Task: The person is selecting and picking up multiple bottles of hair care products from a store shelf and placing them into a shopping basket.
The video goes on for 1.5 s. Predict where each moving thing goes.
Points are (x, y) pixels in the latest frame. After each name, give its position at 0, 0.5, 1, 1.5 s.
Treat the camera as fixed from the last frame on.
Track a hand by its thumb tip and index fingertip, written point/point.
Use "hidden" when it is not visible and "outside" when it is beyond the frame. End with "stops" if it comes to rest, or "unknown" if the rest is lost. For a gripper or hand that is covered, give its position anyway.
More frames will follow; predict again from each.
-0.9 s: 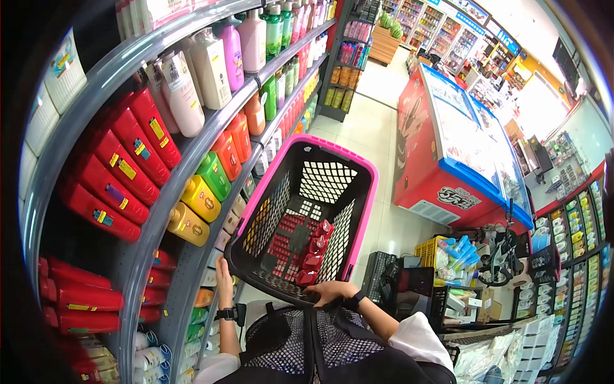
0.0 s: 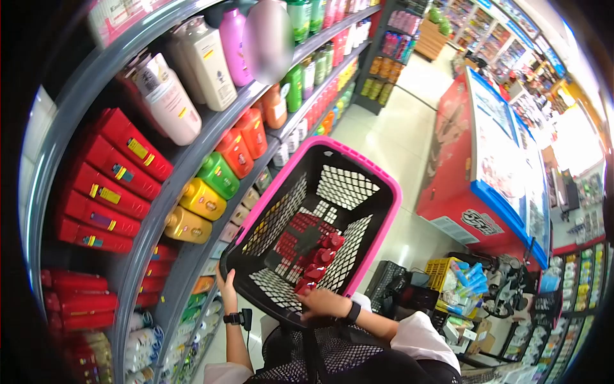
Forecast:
black shopping basket with pink rim: (310, 231) (310, 247) (323, 259) (329, 263)
left hand: (231, 268)/(222, 258) (269, 313)/(252, 310) (295, 329)/(284, 332) (296, 333)/(288, 333)
right hand: (304, 318)/(301, 297) (330, 255)/(323, 236) (348, 265)/(333, 244) (350, 264)/(336, 249)

